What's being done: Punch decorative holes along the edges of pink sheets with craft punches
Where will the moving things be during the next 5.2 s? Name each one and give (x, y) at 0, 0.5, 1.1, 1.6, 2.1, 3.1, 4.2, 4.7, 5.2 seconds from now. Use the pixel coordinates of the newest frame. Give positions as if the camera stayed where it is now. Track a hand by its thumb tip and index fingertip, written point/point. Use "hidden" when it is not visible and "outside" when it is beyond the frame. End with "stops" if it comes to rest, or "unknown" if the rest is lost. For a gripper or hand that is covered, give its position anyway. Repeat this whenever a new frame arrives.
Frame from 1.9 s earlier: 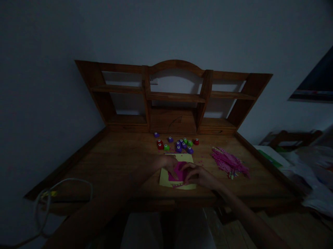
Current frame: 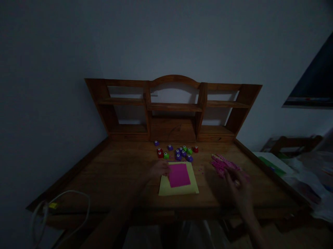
pink paper sheet: (179, 175) (174, 166) (176, 175) (176, 179) (200, 211) (196, 205) (202, 216) stops
left hand: (174, 171)/(170, 173) (168, 170)/(167, 176) (177, 181)/(176, 182) (177, 177)/(177, 172) (181, 189)/(184, 193) (180, 192)/(183, 193) (180, 196)/(182, 202) (182, 203)/(184, 206) (181, 199)/(184, 205)
right hand: (227, 174)/(226, 170) (181, 178)/(176, 173) (181, 181)/(181, 182) (184, 175)/(184, 175) (189, 189)/(188, 193) (185, 197)/(189, 196) (190, 199)/(195, 203) (189, 204)/(194, 205) (191, 199)/(191, 201)

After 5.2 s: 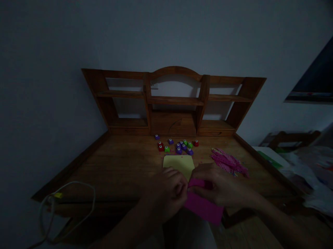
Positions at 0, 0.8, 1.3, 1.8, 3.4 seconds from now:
pink paper sheet: (203, 202) (207, 208) (207, 208) (201, 203) (239, 188)
left hand: (183, 188)/(186, 194) (185, 188)/(188, 191) (184, 191)/(187, 194) (183, 186)/(185, 192) (198, 147)/(194, 154)
right hand: (193, 189)/(192, 191) (194, 191)/(194, 192) (193, 191)/(194, 193) (190, 190)/(196, 192) (245, 175)/(238, 180)

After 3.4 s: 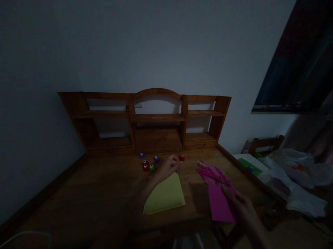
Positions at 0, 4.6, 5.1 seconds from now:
pink paper sheet: (222, 203) (183, 157) (182, 157)
green craft punch: (152, 168) (157, 156) (159, 160)
left hand: (182, 163)/(179, 171) (162, 155)/(162, 153) (160, 157)/(161, 157)
right hand: (225, 188)/(221, 193) (184, 153)/(181, 153) unknown

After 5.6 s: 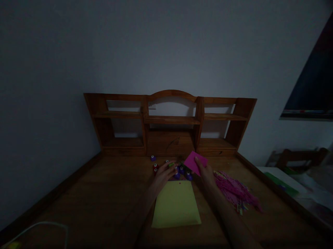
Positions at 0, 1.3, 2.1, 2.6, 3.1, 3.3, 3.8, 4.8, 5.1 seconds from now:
pink paper sheet: (195, 163) hidden (188, 158) (186, 160) (187, 160) (187, 160) (186, 161) (180, 169) (181, 170)
left hand: (174, 166)/(174, 162) (169, 161)/(171, 162) (170, 163)/(170, 161) (173, 166)/(172, 162) (172, 165)/(172, 163) (171, 165)/(172, 162) (171, 166)/(172, 162) (171, 163)/(172, 158) (174, 166)/(174, 159)

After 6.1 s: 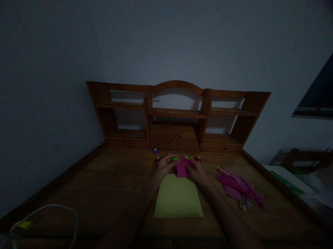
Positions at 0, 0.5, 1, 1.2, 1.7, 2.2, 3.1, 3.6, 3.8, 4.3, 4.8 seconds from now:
pink paper sheet: (184, 167) (183, 169) (183, 168) (183, 168) (184, 165) (185, 164) (186, 162) (188, 161) (188, 161) (189, 161) hidden
green craft punch: (175, 159) (174, 160) (174, 160) (174, 159) (173, 158) (171, 156) (172, 158) (174, 158) (174, 159) (168, 157) (166, 156)
left hand: (180, 162)/(178, 157) (179, 161)/(177, 158) (179, 161)/(177, 158) (179, 161)/(178, 158) (178, 160)/(177, 157) (175, 157)/(175, 153) (171, 156)/(172, 156) (176, 160)/(175, 157) (174, 156)/(174, 158) (165, 151)/(173, 157) (163, 150)/(171, 157)
right hand: (184, 164)/(181, 163) (183, 165)/(179, 164) (182, 165)/(181, 167) (183, 165)/(182, 167) (184, 163)/(183, 164) (186, 161)/(186, 164) (188, 159)/(187, 162) stops

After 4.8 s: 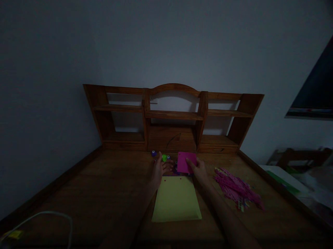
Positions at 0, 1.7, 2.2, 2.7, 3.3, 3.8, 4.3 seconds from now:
green craft punch: (164, 158) (173, 160) stops
left hand: (160, 153)/(169, 159) (175, 162)/(176, 157) (178, 164)/(175, 159) (177, 163)/(175, 160) (177, 164)/(175, 160) (177, 164)/(174, 161) (176, 161)/(175, 159)

